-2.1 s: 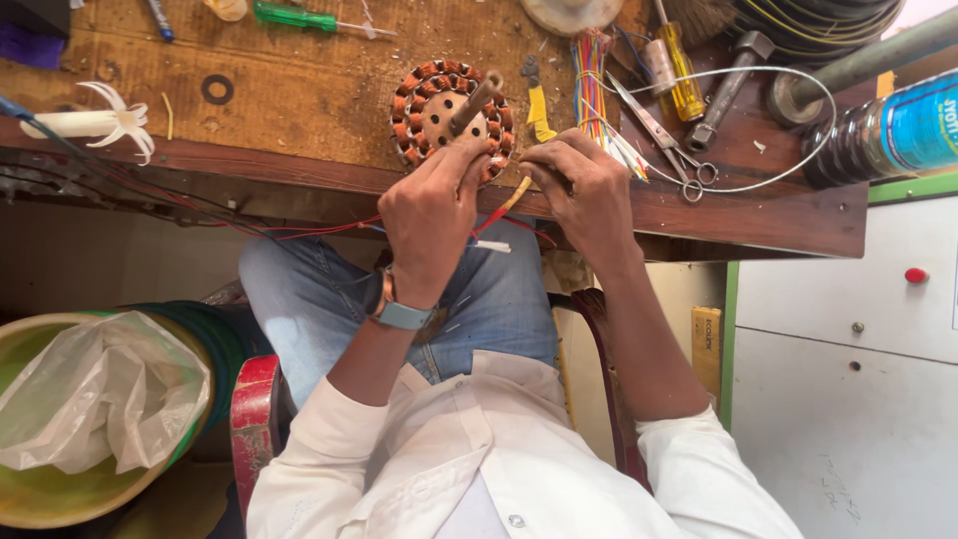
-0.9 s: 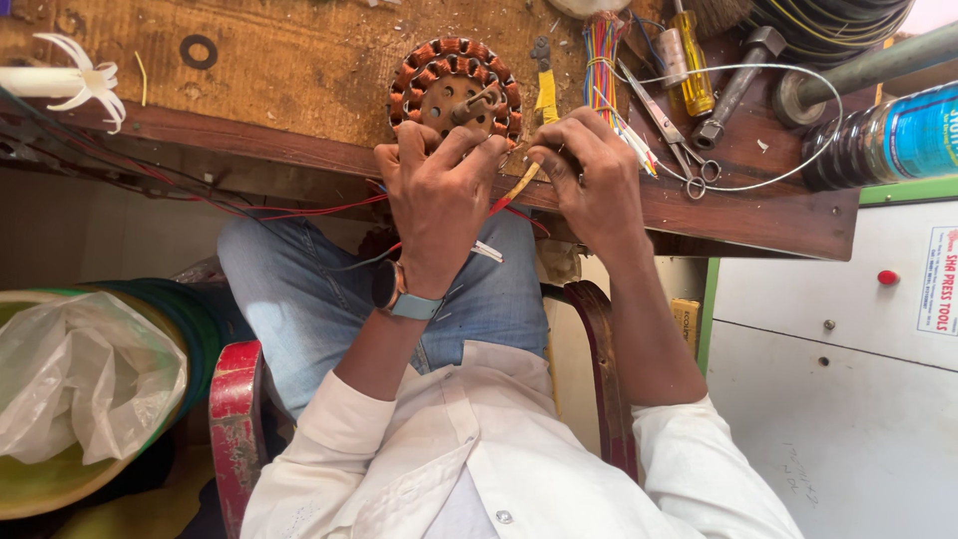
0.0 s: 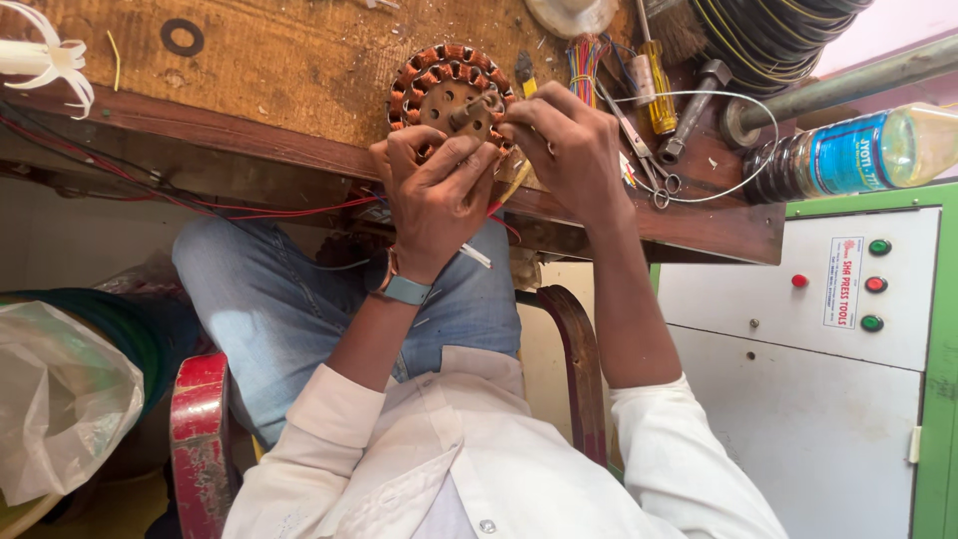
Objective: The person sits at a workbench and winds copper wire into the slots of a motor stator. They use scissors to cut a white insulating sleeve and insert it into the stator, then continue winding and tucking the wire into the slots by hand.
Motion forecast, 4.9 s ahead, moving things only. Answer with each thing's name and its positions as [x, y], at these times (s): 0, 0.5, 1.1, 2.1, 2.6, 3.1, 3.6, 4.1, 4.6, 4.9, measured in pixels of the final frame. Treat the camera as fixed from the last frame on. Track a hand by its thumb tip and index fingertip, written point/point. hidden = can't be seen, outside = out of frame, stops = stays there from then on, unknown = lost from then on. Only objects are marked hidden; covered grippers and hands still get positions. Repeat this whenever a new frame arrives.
copper-wound motor stator: [452, 106] [438, 92] [435, 104] [448, 105] [439, 100] [433, 100] [433, 97] [429, 92] [448, 82] [477, 87]
left hand: [498, 156]/[498, 141] [481, 150]/[481, 133] [480, 166]/[471, 148] [491, 166]/[484, 154] [477, 160]/[474, 141] [462, 160]/[460, 148] [464, 150]/[462, 142] [474, 145]/[468, 136] [490, 122]/[487, 118] [519, 130]/[510, 122]
right hand: [507, 130]/[511, 119] [487, 141]/[491, 124] [487, 173]/[498, 159] [495, 166]/[504, 155] [488, 145]/[497, 133] [475, 141]/[481, 128] [476, 151]/[484, 140] [522, 110]/[517, 114] [519, 133]/[513, 113] [538, 138]/[536, 117]

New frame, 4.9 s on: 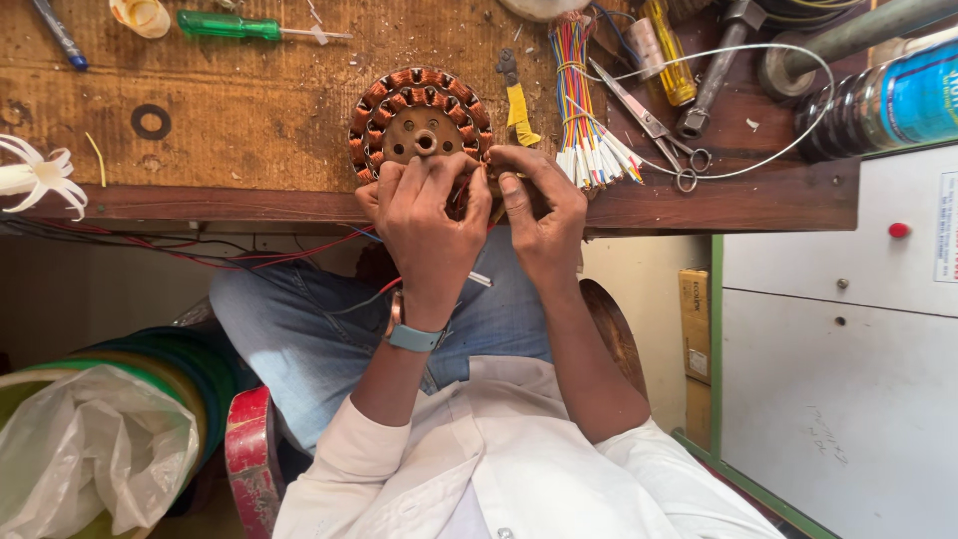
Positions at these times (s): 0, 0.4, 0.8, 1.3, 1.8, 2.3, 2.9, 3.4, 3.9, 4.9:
copper-wound motor stator: [421, 135] [452, 132] [456, 130] [438, 134] [432, 137] [433, 140] [434, 140] [433, 139] [411, 157] [386, 174]
left hand: [479, 173]/[467, 166] [501, 167]/[491, 158] [501, 166]/[494, 160] [484, 167]/[477, 172] [478, 167]/[471, 175] [478, 174]/[469, 180] [478, 175]/[472, 181] [476, 172]/[469, 174] [463, 194]/[454, 185] [437, 218]/[438, 206]
right hand: [505, 176]/[500, 151] [499, 149]/[513, 108] [538, 141]/[532, 124] [497, 178]/[498, 140] [500, 173]/[489, 150] [498, 179]/[489, 150] [500, 179]/[490, 151] [502, 173]/[494, 149] [489, 177]/[490, 170] [459, 200]/[465, 192]

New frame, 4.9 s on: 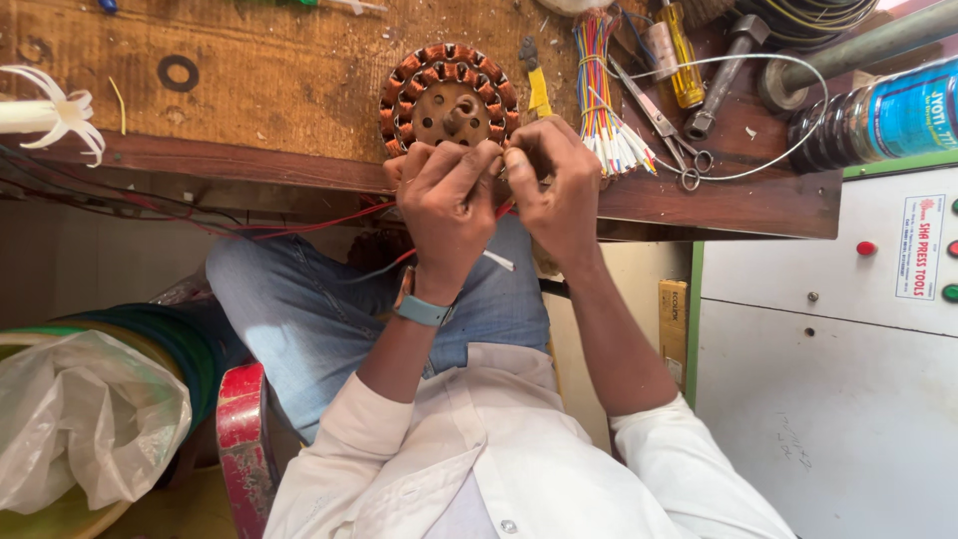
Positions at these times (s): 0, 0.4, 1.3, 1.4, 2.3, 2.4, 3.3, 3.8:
copper-wound motor stator: [449, 111] [439, 114] [441, 115] [442, 116] [448, 105] [448, 105] [500, 96] [536, 114]
red test lead with yellow taped tip: [509, 204] [509, 204] [509, 204] [509, 204] [509, 204] [509, 204] [525, 182] [603, 161]
left hand: [492, 160]/[497, 147] [486, 153]/[482, 144] [487, 159]/[487, 144] [488, 156]/[486, 142] [490, 159]/[492, 146] [493, 157]/[488, 150] [494, 117]/[461, 38] [533, 105]/[544, 76]
right hand: [510, 148]/[516, 141] [499, 170]/[503, 143] [509, 159]/[516, 141] [508, 163]/[498, 137] [529, 162]/[503, 138] [530, 161]/[501, 137] [537, 160]/[535, 177] [564, 232]/[553, 252]

